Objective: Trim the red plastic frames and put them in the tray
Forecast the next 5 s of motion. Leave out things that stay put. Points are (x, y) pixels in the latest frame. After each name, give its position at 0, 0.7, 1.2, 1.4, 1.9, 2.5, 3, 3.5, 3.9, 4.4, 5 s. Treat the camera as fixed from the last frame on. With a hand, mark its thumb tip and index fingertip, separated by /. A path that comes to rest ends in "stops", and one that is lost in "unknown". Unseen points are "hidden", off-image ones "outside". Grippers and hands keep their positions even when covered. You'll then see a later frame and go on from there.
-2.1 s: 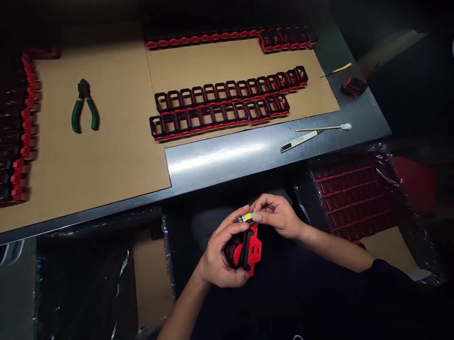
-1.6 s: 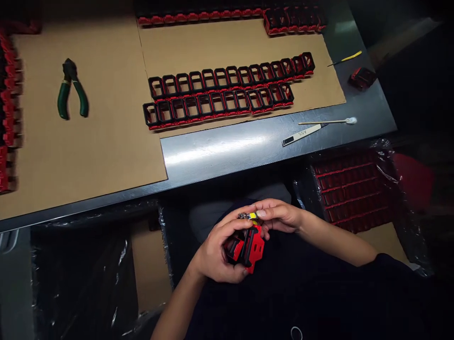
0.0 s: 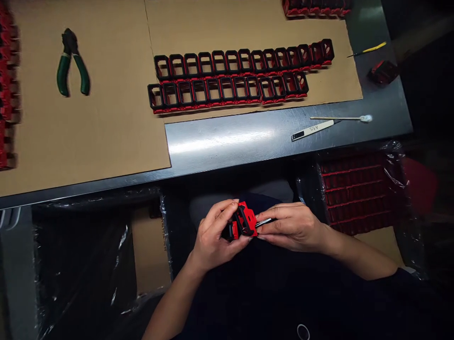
metal nail clipper: (263, 223) (262, 228) (254, 196) (251, 182) (246, 149) (249, 144) stops
red and black plastic frame: (246, 219) (244, 223) (223, 228) (225, 230) (227, 232) (229, 226) (231, 229) (230, 223) (229, 221) (231, 220) (236, 219)
red and black plastic frame: (233, 230) (232, 233) (212, 238) (213, 240) (216, 244) (216, 238) (219, 239) hidden hidden hidden hidden
left hand: (248, 230)/(241, 203) (245, 231)/(239, 200) (238, 247)/(211, 212) (240, 244)/(214, 213) (241, 242)/(211, 219) (243, 240)/(216, 210) (245, 243)/(221, 214) (242, 247)/(223, 208) (241, 242)/(223, 206) (244, 240)/(224, 204) (248, 236)/(227, 202)
right hand: (261, 236)/(257, 235) (262, 240)/(256, 241) (258, 205)/(262, 202) (255, 188)/(259, 188) (248, 154)/(252, 155) (240, 223)/(239, 219) (245, 232)/(246, 236) (237, 231)/(233, 226) (236, 228)/(233, 223) (235, 225)/(234, 221) (240, 223)/(237, 217)

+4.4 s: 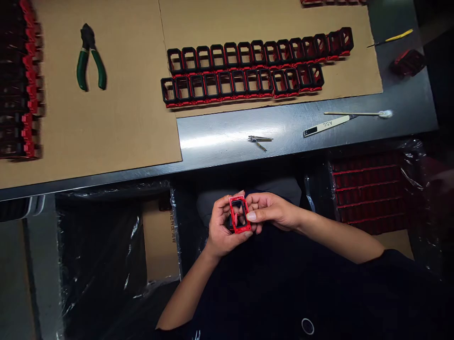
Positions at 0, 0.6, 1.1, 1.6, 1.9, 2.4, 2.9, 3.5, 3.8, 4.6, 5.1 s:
red and black plastic frame: (240, 214) (245, 213) (262, 202) (292, 198) (404, 243) (371, 241) hidden hidden hidden hidden hidden
red and black plastic frame: hidden hidden (244, 212) (252, 204) (256, 195) (261, 194) (242, 200) (243, 203) (244, 206) (247, 211) (250, 211)
left hand: (252, 235)/(233, 198) (256, 231)/(237, 196) (256, 217)/(251, 191) (263, 209)/(260, 191) (266, 200)/(260, 186) (273, 198)/(264, 186) (226, 183)/(243, 182) (224, 191)/(242, 185) (226, 197)/(243, 186) (258, 223)/(245, 195) (261, 225)/(248, 195)
right hand: (245, 219)/(243, 215) (249, 218)/(246, 212) (273, 203)/(267, 198) (305, 204)/(288, 191) (388, 237)/(393, 228) (390, 246)/(388, 236) (248, 227)/(246, 217) (252, 202)/(248, 211) (246, 215)/(247, 220) (253, 216)/(245, 222) (255, 215)/(244, 217)

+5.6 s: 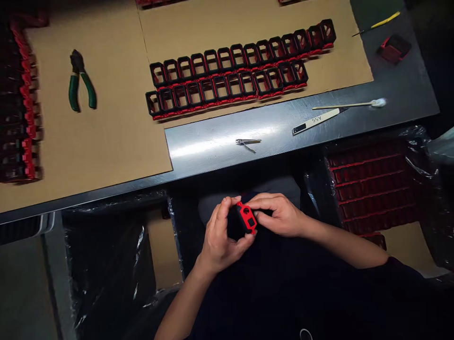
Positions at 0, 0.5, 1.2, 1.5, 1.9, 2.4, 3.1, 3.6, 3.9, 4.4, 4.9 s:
metal nail clipper: (247, 143) (247, 143) (247, 143) (247, 143) (247, 143) (247, 143) (261, 152) (268, 223) (266, 224) (267, 227) (252, 190)
red and black plastic frame: (245, 218) (247, 220) (251, 223) (252, 218) (245, 217) (240, 217) (240, 221) (250, 221) (248, 222) (250, 223) (229, 227)
left hand: (251, 227)/(229, 197) (248, 227)/(229, 203) (255, 237)/(225, 198) (253, 241)/(231, 195) (252, 236)/(242, 200) (251, 225)/(231, 196) (252, 231)/(231, 196) (256, 233)/(243, 199) (255, 233)/(241, 200) (261, 242)/(245, 201) (248, 244)/(219, 215)
right hand: (255, 212)/(239, 213) (249, 220)/(247, 219) (263, 215)/(250, 213) (260, 225)/(258, 219) (247, 231)/(248, 227) (257, 167)/(245, 161) (262, 161)/(254, 148) (264, 240)/(265, 234) (263, 240)/(264, 234) (265, 242)/(264, 237) (256, 197)/(258, 196)

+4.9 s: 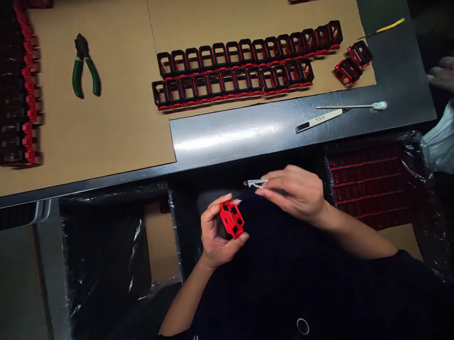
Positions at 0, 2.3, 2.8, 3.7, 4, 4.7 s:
metal nail clipper: (255, 183) (237, 137) stops
red and black plastic frame: (231, 219) (242, 232) (233, 230) (236, 219) stops
left hand: (248, 237)/(222, 207) (250, 238)/(236, 228) (249, 246)/(222, 217) (250, 242)/(226, 202) (251, 240)/(227, 202) (251, 237)/(227, 200)
right hand: (259, 191)/(261, 190) (256, 225)/(253, 238) (261, 207)/(246, 201) (248, 229)/(240, 218) (249, 235)/(239, 217) (249, 228)/(238, 213)

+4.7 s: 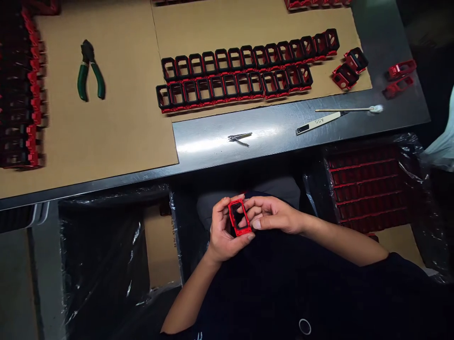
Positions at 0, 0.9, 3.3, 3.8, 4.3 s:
left hand: (254, 237)/(229, 201) (246, 231)/(231, 196) (161, 210)/(156, 211) unknown
right hand: (252, 228)/(240, 214) (251, 220)/(244, 205) (252, 198)/(253, 192) (271, 152)/(264, 148) (348, 92)/(342, 77)

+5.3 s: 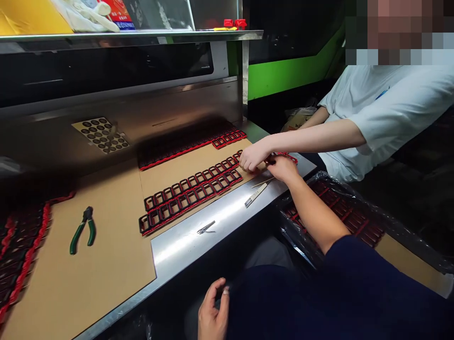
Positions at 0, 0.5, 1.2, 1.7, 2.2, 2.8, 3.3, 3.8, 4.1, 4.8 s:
red and black plastic frame: (243, 225) (236, 272) (239, 274) (235, 288) (235, 288) (233, 280) (234, 288) (235, 288) (235, 288) (231, 291)
red and black plastic frame: (270, 160) (228, 277) (226, 297) (226, 325) (230, 322) (225, 328) (227, 306) (226, 306) (227, 306) (222, 309)
left hand: (227, 291)/(224, 281) (234, 273)/(229, 255) (245, 291)/(242, 290) (241, 303)/(238, 306) (246, 305)/(243, 304) (223, 292)/(224, 286) (247, 297)/(229, 272) (241, 300)/(222, 271) (243, 301)/(224, 270) (240, 304)/(219, 276)
right hand: (267, 164)/(270, 165) (239, 306)/(238, 293) (235, 272)/(223, 264) (240, 282)/(234, 283) (238, 289)/(230, 291) (237, 290)/(232, 292) (239, 290)/(235, 296) (240, 275)/(234, 277) (238, 281)/(234, 283) (232, 280)/(234, 287)

